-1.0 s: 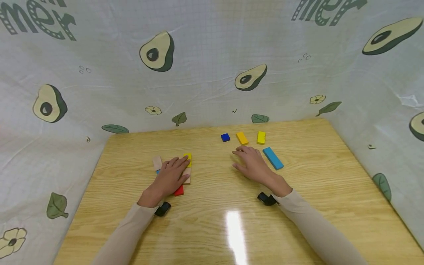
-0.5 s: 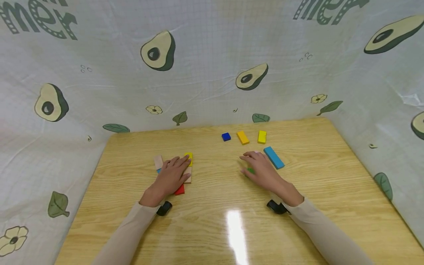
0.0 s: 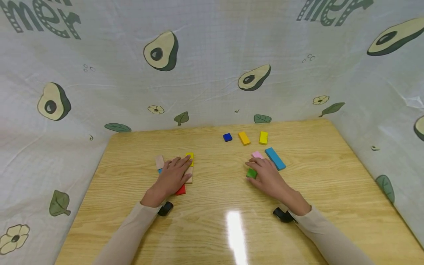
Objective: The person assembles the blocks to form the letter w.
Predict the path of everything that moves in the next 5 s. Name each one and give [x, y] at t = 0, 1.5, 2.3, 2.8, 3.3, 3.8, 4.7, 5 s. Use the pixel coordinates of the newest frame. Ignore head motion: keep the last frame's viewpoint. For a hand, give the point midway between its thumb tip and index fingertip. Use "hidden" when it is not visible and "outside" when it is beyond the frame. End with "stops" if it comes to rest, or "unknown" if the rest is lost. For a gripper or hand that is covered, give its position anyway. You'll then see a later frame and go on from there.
small green square block: [252, 174] [251, 174] [248, 170] [234, 162] [217, 156] [208, 152] [200, 150] [198, 150]
right hand: [248, 172] [250, 176] [248, 172] [234, 164] [217, 157] [207, 153] [199, 151] [197, 151]

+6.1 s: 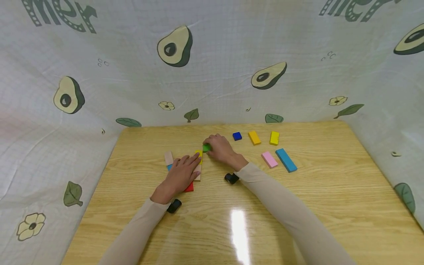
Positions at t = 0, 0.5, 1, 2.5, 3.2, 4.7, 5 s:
pink rectangular block: [270, 160] [270, 160] hidden [272, 161] [270, 161] [221, 158] [218, 157]
right hand: [206, 148] [220, 149] [242, 152] [273, 161] [270, 162] [220, 159] [217, 158]

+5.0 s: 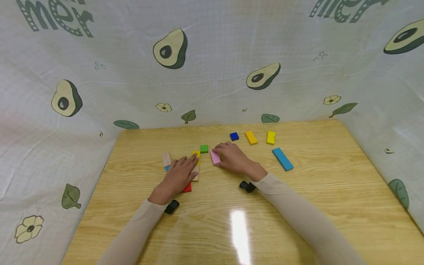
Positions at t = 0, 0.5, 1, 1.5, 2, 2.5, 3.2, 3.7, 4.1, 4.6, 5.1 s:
orange rectangular block: [252, 138] [252, 138] [252, 138] [252, 138] [252, 138] [252, 138] [252, 138] [251, 137] [251, 138] [251, 140] [245, 147]
right hand: [214, 158] [212, 159] [212, 159] [213, 159] [230, 153] [246, 147] [253, 141] [253, 139] [252, 138] [250, 140] [245, 148]

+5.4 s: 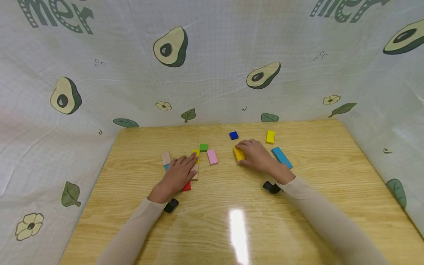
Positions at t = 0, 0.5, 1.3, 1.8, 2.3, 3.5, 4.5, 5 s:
orange rectangular block: [239, 154] [230, 166] [220, 174] [219, 173] stops
left hand: [197, 166] [197, 167] [197, 166] [197, 167] [197, 166] [197, 166] [212, 166] [218, 165]
right hand: [238, 155] [228, 167] [218, 177] [216, 177] [215, 177] [215, 175] [228, 171] [235, 162]

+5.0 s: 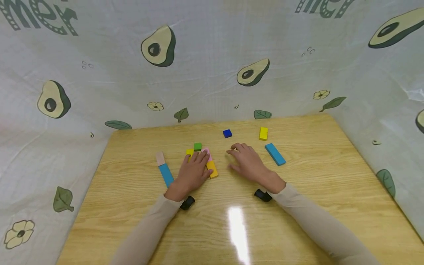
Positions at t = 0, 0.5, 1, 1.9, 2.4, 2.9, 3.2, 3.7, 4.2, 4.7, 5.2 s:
small dark blue square block: [227, 133] [227, 133] [227, 133] [227, 135] [227, 138] [226, 141] [227, 144] [228, 151] [228, 159] [228, 169] [225, 177]
right hand: [229, 160] [231, 145] [230, 135] [228, 135] [228, 139] [227, 142] [227, 146] [229, 154] [229, 162] [229, 172] [225, 180]

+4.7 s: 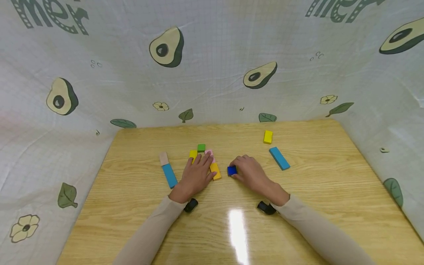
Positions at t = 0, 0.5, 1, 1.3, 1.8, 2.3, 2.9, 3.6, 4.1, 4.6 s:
small dark blue square block: [232, 171] [228, 179] stops
long light blue block: [280, 158] [280, 158] [280, 158] [280, 158] [280, 158] [280, 158] [279, 159] [278, 159] [266, 164] [248, 165]
right hand: [233, 174] [228, 182] [226, 184] [228, 182] [255, 167] [274, 161] [280, 161] [279, 161] [267, 165] [249, 167]

